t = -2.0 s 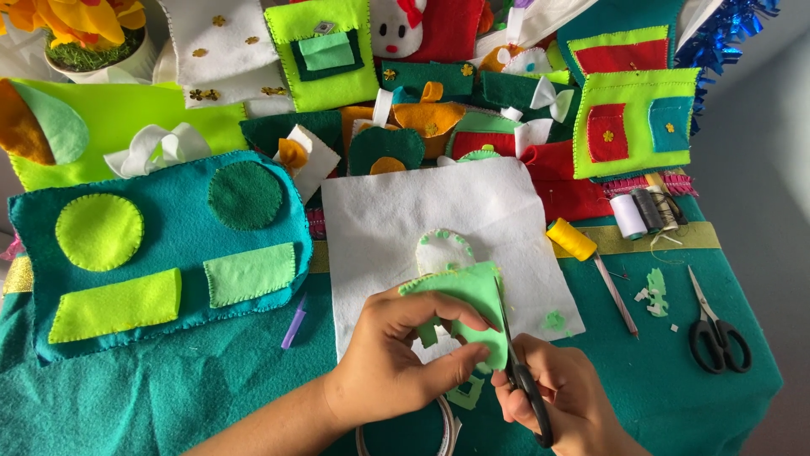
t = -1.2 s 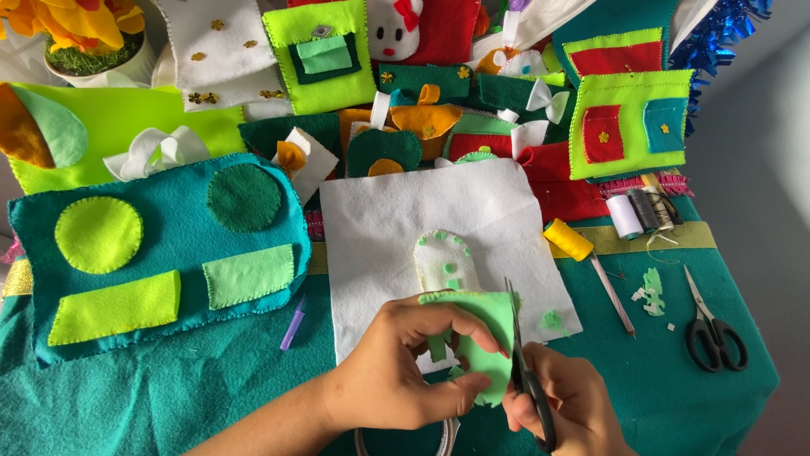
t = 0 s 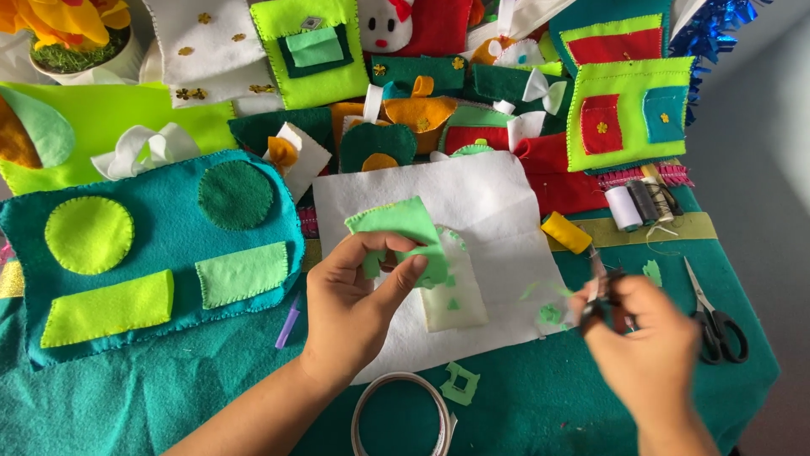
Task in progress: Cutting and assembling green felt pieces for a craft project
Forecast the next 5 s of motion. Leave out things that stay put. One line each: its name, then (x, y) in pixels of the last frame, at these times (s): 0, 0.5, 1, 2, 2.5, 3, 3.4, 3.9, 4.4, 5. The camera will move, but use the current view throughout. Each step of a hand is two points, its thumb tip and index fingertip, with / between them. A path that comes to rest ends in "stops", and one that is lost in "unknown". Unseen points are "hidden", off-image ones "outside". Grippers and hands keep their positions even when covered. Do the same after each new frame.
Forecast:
black-handled scissors: (599, 289) (538, 301) (662, 282) (474, 412) (737, 294) (477, 274) (530, 249) (592, 219) (507, 288) (477, 303)
large mint green felt piece: (402, 236) (404, 245) (414, 250) (409, 241) (422, 259) (397, 235) (448, 292) (490, 221) (421, 215) (430, 233)
small green felt clippings: (549, 314) (552, 309) (648, 289) (661, 291) hidden hidden hidden hidden hidden hidden
thin green felt strip: (537, 290) (588, 280) (634, 271) (631, 263) stops
left hand: (422, 265)/(413, 251) (425, 269)/(430, 262) (430, 276)/(436, 268) (433, 279)/(430, 248) (430, 276)/(441, 276) (426, 265)/(425, 237) (446, 331)/(467, 280) (443, 291)/(405, 199) (416, 267)/(420, 234) (429, 285)/(425, 257)
right hand: (570, 310)/(582, 290) (537, 330)/(553, 290) (641, 293)/(654, 282) (476, 397)/(487, 394) (679, 287)/(721, 268) (467, 317)/(462, 304) (489, 298)/(503, 290) (530, 241)/(538, 232) (486, 318)/(473, 310) (477, 332)/(450, 339)

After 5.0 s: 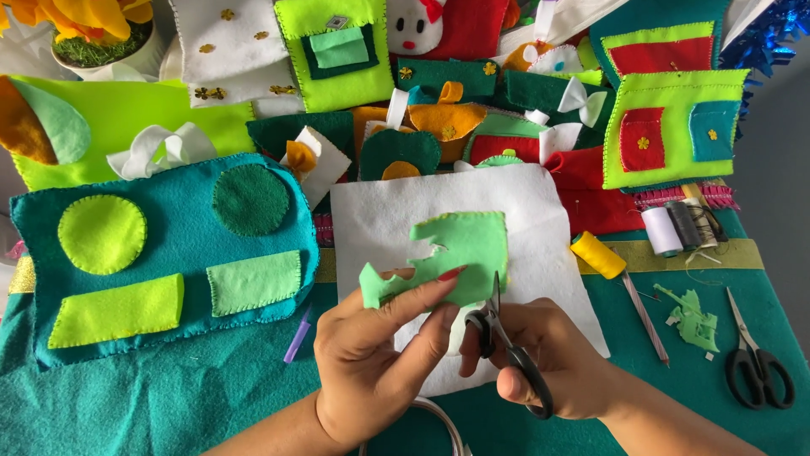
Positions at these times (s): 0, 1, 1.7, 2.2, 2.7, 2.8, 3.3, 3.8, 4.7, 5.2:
black-handled scissors: (501, 336) (492, 334) (489, 337) (481, 351) (490, 332) (490, 328) (483, 336) (481, 334) (478, 348) (475, 352)
large mint green felt piece: (453, 257) (449, 252) (461, 257) (461, 268) (470, 250) (472, 247) (470, 258) (461, 259) (466, 263) (470, 276)
left hand: (449, 314)/(446, 284) (452, 310)/(442, 280) (444, 300)/(440, 270) (413, 287)/(443, 258) (439, 300)/(413, 289) (445, 297)/(420, 306) (457, 305)/(452, 321) (448, 301)/(432, 293) (457, 320)/(470, 269) (457, 335)/(479, 285)
right hand: (501, 374)/(467, 370) (500, 377)/(479, 378) (497, 383)/(486, 382) (491, 397)/(483, 391) (496, 377)/(487, 372) (490, 375)/(487, 366) (487, 378)/(480, 375) (478, 380)/(478, 372) (469, 395)/(477, 383) (467, 396)/(476, 392)

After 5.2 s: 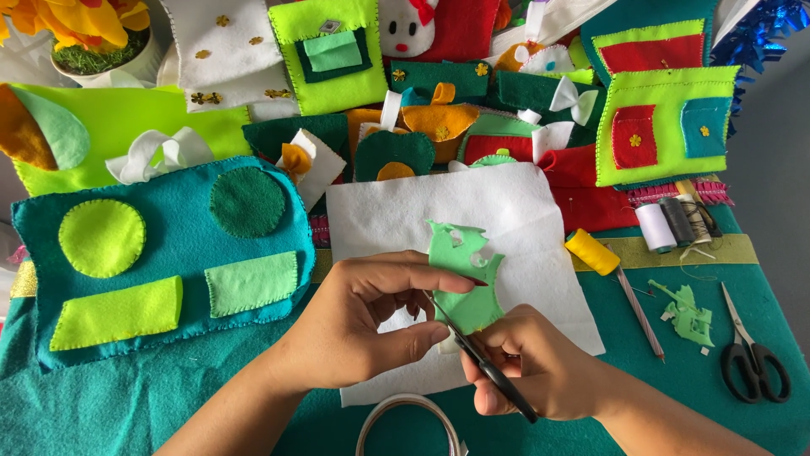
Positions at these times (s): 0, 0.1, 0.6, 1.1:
left hand: (451, 334)/(473, 284) (450, 335)/(471, 284) (445, 334)/(472, 287) (444, 344)/(477, 303)

